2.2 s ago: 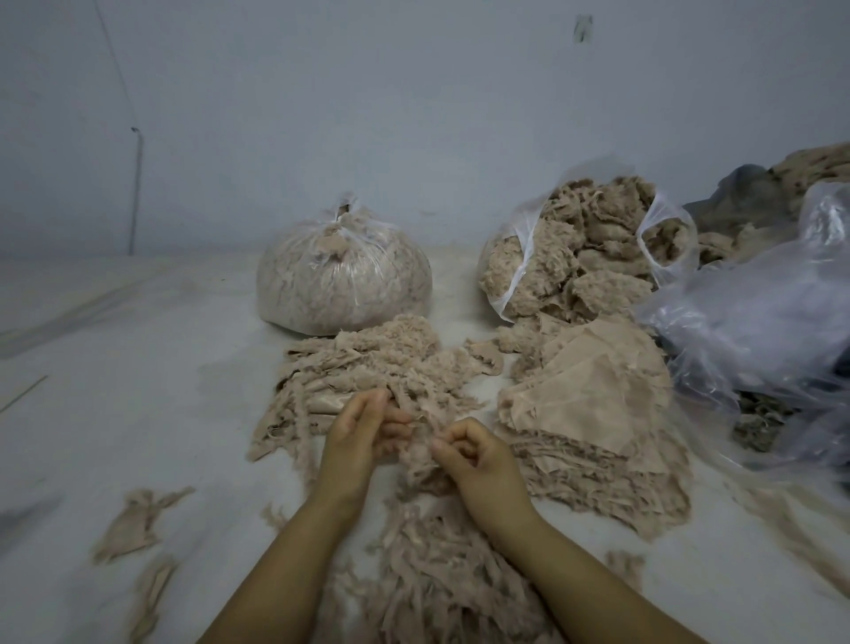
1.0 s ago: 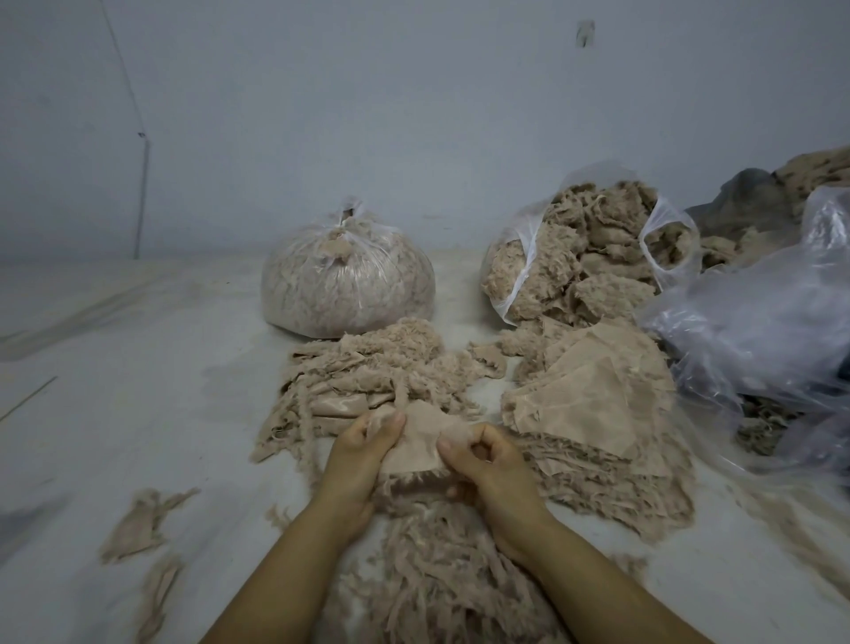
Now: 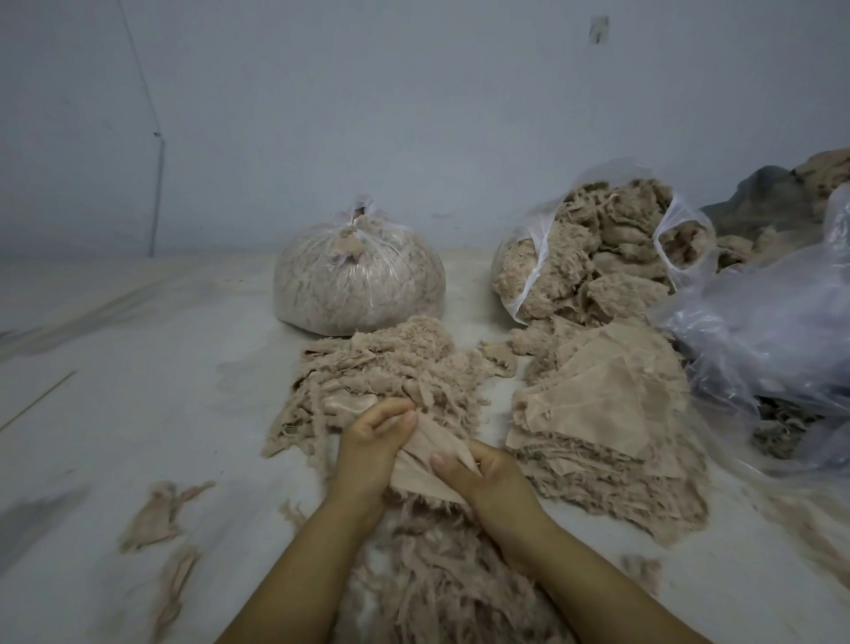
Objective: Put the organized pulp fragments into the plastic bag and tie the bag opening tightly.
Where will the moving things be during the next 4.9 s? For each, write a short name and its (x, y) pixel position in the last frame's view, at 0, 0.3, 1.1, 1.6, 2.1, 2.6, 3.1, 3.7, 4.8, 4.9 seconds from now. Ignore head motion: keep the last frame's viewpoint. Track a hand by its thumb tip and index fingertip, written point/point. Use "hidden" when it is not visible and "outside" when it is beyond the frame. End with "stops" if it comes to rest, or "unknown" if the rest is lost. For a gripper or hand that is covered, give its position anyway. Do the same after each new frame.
flat rectangular beige pulp fragment: (428, 462) (426, 463) (453, 456) (445, 436) (445, 444) (464, 419) (560, 396) stops
smooth beige pulp sheet: hidden hidden hidden hidden hidden hidden hidden (413, 463) (431, 483) (437, 475)
left hand: (418, 417)/(420, 402) (410, 417)/(411, 398) (453, 427)/(448, 417) (422, 406)/(443, 414) (421, 414)/(437, 433) (401, 399)/(413, 425) (416, 438)/(423, 440) (400, 442)/(416, 405) (438, 451)/(464, 451) (437, 442)/(459, 433)
right hand: (430, 453)/(420, 450) (430, 452)/(422, 458) (458, 431)/(447, 431) (448, 429)/(439, 446) (459, 425)/(461, 452) (506, 385)/(519, 411) (446, 466)/(441, 459) (413, 475)/(430, 438) (429, 454)/(450, 451) (435, 448)/(452, 452)

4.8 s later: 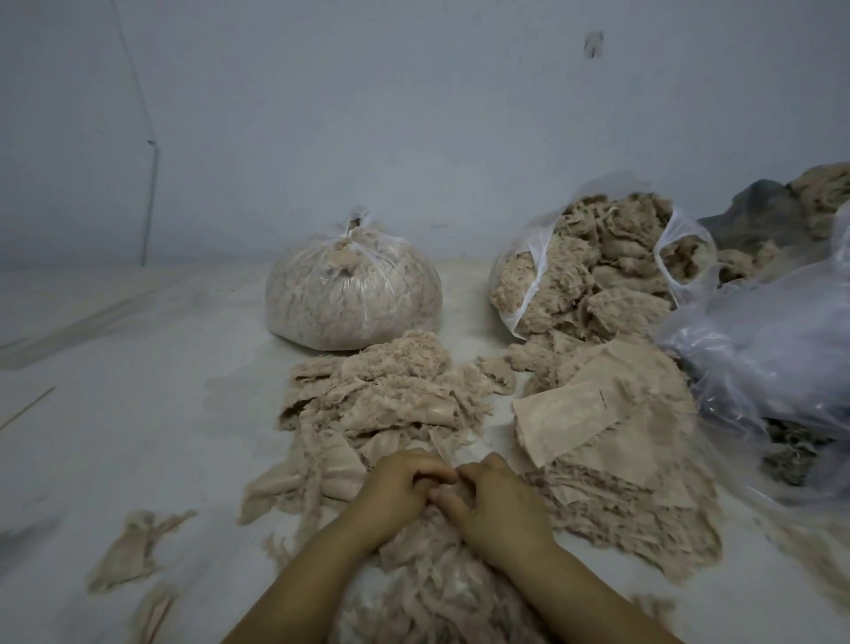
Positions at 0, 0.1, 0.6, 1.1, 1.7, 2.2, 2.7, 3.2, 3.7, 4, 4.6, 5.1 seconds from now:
smooth beige pulp sheet: (428, 511) (433, 503) (431, 504) (445, 488) (376, 457) (447, 483) (453, 475) (470, 470) (489, 454) (467, 458) (411, 442) (410, 445)
left hand: (435, 476)/(462, 476) (434, 467)/(457, 458) (429, 447)/(435, 468) (407, 417)/(422, 433) (345, 420)/(338, 394) (425, 451)/(422, 437) (434, 438)/(444, 441) (421, 406)/(445, 443) (388, 407)/(408, 422) (460, 423)/(475, 437) (402, 398)/(428, 401) (394, 401)/(419, 408)
right hand: (426, 481)/(448, 476) (432, 474)/(449, 477) (438, 474)/(450, 486) (461, 436)/(455, 470) (398, 558)/(416, 568) (469, 440)/(466, 457) (469, 426)/(472, 429) (485, 423)/(502, 451) (519, 419)/(519, 434) (494, 419)/(490, 438) (493, 416)/(445, 451) (445, 452)/(425, 475)

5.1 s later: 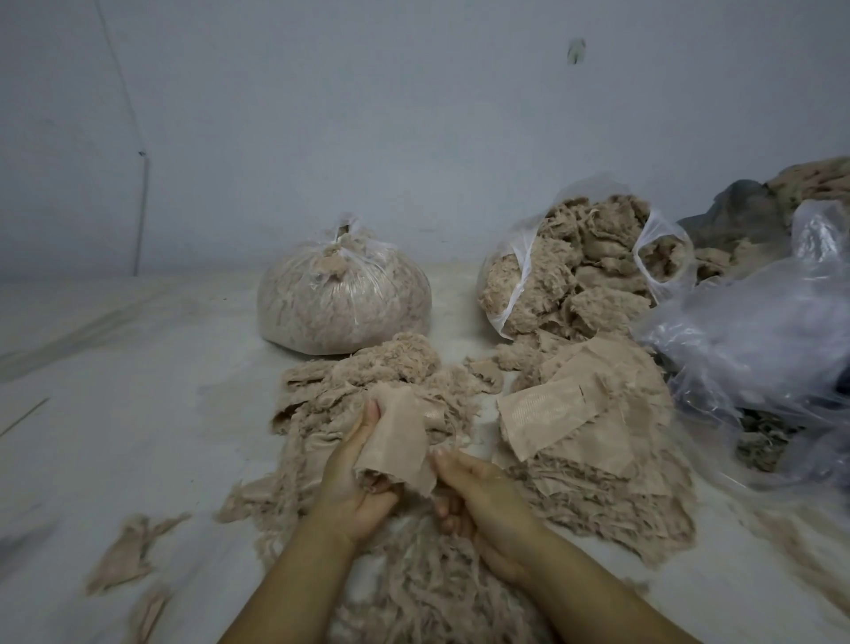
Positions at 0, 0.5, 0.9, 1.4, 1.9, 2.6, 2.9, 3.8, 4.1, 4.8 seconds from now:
smooth beige pulp sheet: (397, 442) (440, 421) (532, 416) (546, 416) hidden hidden hidden hidden hidden hidden
rough beige pulp fragment: hidden hidden hidden (443, 501) (522, 379) (543, 400) (543, 400) (543, 400) (543, 400) hidden
creased beige pulp sheet: hidden hidden hidden (393, 498) (401, 481) (433, 471) (443, 465) (396, 466) (417, 460) (537, 397)
left hand: (380, 401)/(405, 407) (395, 388)/(416, 391) (349, 424)/(350, 410) (391, 454)/(382, 470) (396, 442)/(397, 444) (420, 417)/(416, 449) (407, 404)/(418, 422) (370, 402)/(396, 411) (413, 412)/(419, 417) (377, 423)/(388, 422)
right hand: (430, 448)/(412, 471) (489, 385)/(484, 402) (532, 388)/(528, 398) (434, 484)/(452, 484) (548, 354)/(550, 338) (451, 433)/(440, 438) (470, 425)/(466, 449) (432, 439)/(421, 437) (448, 417)/(446, 435) (556, 349)/(578, 341)

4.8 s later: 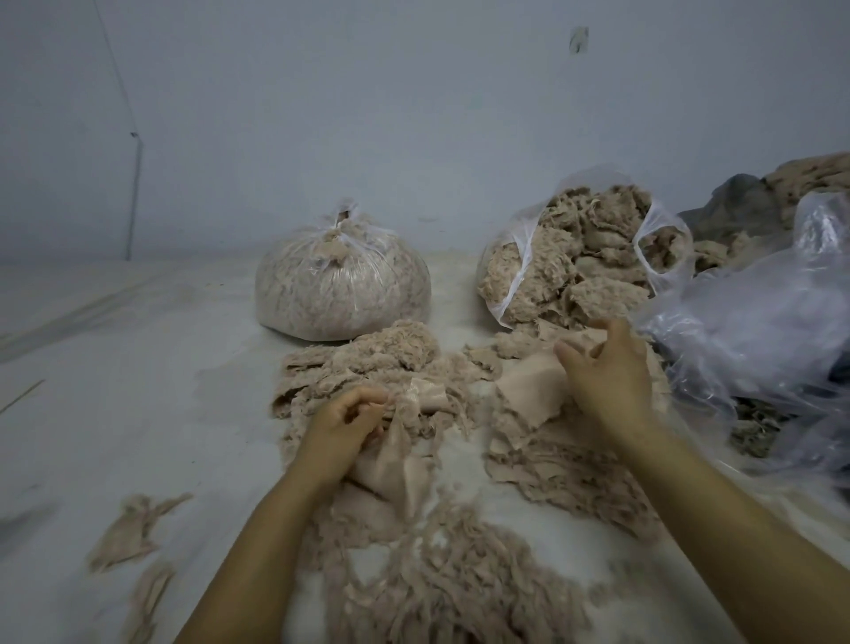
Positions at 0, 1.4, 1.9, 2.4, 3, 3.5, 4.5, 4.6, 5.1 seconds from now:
broad beige pulp sheet: (392, 467) (410, 463) (402, 475) (404, 472) (409, 458) (421, 403) (525, 388) (544, 382) (544, 382)
rounded beige pulp sheet: hidden hidden hidden hidden hidden hidden (387, 449) (389, 454) (407, 449)
left hand: (379, 407)/(390, 406) (400, 407)/(399, 434) (412, 421)/(414, 423) (409, 417)/(415, 423) (389, 396)/(401, 420) (365, 370)/(409, 396) (396, 433)/(387, 433) (395, 428)/(397, 441) (402, 417)/(380, 423)
right hand: (558, 336)/(579, 328) (430, 451)/(443, 477) (410, 448)/(410, 452) (417, 428)/(417, 436) (428, 399)/(446, 425) (431, 358)/(441, 389) (538, 360)/(554, 327) (482, 389)/(480, 374) (422, 435)/(425, 443)

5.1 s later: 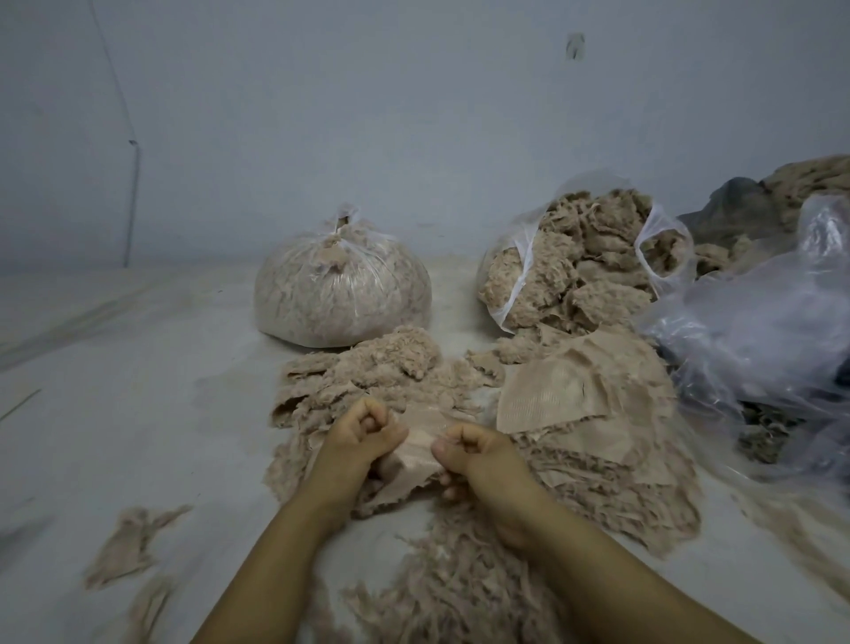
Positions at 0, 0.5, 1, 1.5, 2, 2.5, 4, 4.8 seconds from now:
rounded beige pulp sheet: (412, 458) (457, 419) (427, 458) (419, 461) (454, 430) (541, 391) stops
ragged beige pulp sheet: hidden hidden hidden hidden hidden (392, 456) (432, 487) (399, 449)
left hand: (406, 425)/(384, 432) (391, 433)/(390, 460) (422, 423)/(435, 426) (406, 396)/(428, 412) (425, 417)/(418, 449) (383, 437)/(386, 435) (374, 467)/(404, 423) (385, 407)/(396, 432)
right hand: (427, 443)/(430, 452) (473, 392)/(467, 400) (460, 407)/(455, 436) (435, 419)/(439, 433) (477, 379)/(477, 407) (433, 492)/(421, 455) (452, 452)/(449, 435) (418, 470)/(421, 440)

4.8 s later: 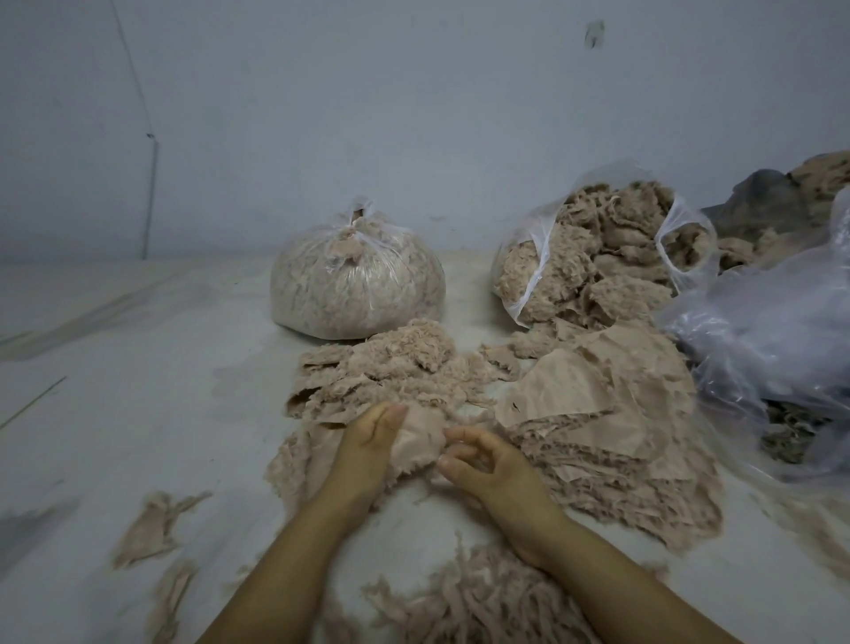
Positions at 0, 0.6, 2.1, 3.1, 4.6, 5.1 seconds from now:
ragged beige pulp sheet: (414, 442) (400, 448) (459, 479) (451, 458) (443, 494) (551, 386)
left hand: (401, 401)/(411, 425) (368, 405)/(386, 419) (432, 425)/(437, 442) (432, 449)/(436, 424) (374, 406)/(388, 397) (390, 424)/(402, 420)
right hand: (434, 463)/(437, 434) (430, 481)/(436, 493) (462, 427)/(461, 446) (457, 441)/(458, 428) (441, 457)/(432, 471) (561, 368)/(575, 327)

